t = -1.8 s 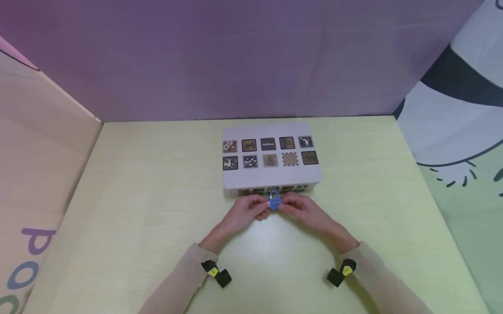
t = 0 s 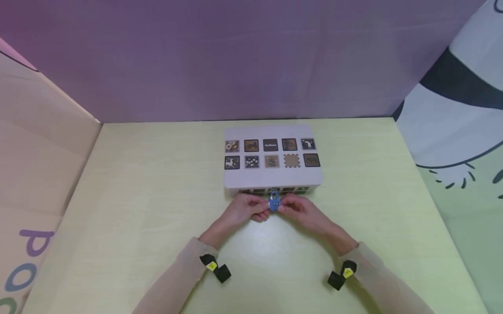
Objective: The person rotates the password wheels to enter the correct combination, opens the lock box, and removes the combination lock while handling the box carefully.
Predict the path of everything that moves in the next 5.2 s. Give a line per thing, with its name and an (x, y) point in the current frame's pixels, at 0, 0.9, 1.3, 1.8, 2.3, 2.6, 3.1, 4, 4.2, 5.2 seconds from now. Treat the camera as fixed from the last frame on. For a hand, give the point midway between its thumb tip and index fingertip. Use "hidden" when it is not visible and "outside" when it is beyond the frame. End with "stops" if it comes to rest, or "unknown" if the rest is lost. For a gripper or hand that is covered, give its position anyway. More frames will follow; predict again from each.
right hand: (278, 209) (276, 207) (275, 207) (277, 201) stops

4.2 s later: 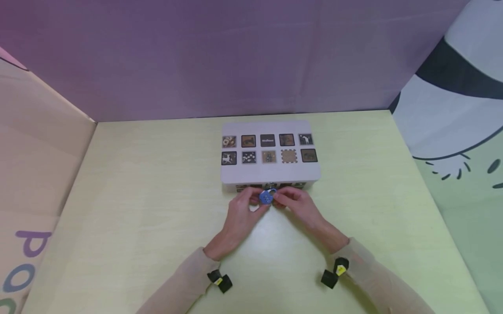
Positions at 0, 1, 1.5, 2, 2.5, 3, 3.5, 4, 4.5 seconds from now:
blue combination padlock: (266, 197) (268, 200) (269, 201) (267, 200) (273, 202) (284, 205) (294, 204) (300, 205) (303, 204)
left hand: (268, 199) (265, 198) (265, 200) (264, 200) (269, 203) (281, 206) (292, 206) (298, 205) (300, 205)
right hand: (276, 197) (276, 196) (275, 196) (273, 199) (280, 203) (291, 205) (300, 205) (307, 205) (310, 204)

